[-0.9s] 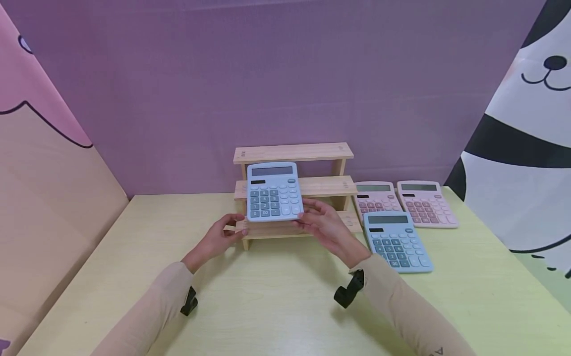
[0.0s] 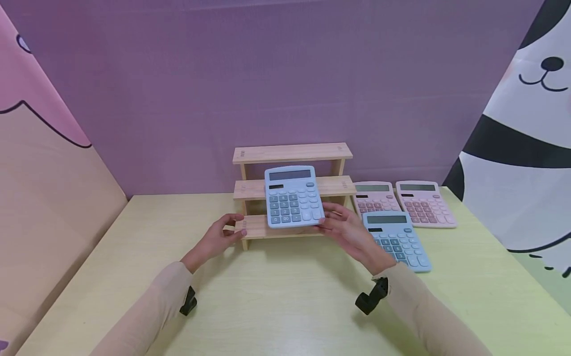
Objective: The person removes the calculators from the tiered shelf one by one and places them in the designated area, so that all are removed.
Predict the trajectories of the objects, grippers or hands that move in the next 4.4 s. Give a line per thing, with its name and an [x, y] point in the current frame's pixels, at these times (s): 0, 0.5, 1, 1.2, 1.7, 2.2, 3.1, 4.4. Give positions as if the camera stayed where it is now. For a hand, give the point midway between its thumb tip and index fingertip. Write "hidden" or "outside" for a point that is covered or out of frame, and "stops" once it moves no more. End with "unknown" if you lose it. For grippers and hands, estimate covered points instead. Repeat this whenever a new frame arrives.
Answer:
light blue calculator: [294, 197] [306, 200] [323, 202] [332, 203] [355, 209] [376, 212] [410, 218] hidden
right hand: [328, 212] [341, 215] [359, 217] [368, 219] [391, 225] [415, 229] [450, 235] unknown

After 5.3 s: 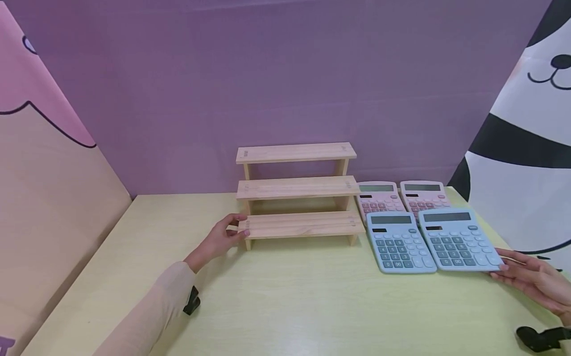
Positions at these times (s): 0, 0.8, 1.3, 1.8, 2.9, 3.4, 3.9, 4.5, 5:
right hand: [500, 254] [498, 254] [498, 254] [494, 255] [488, 254] stops

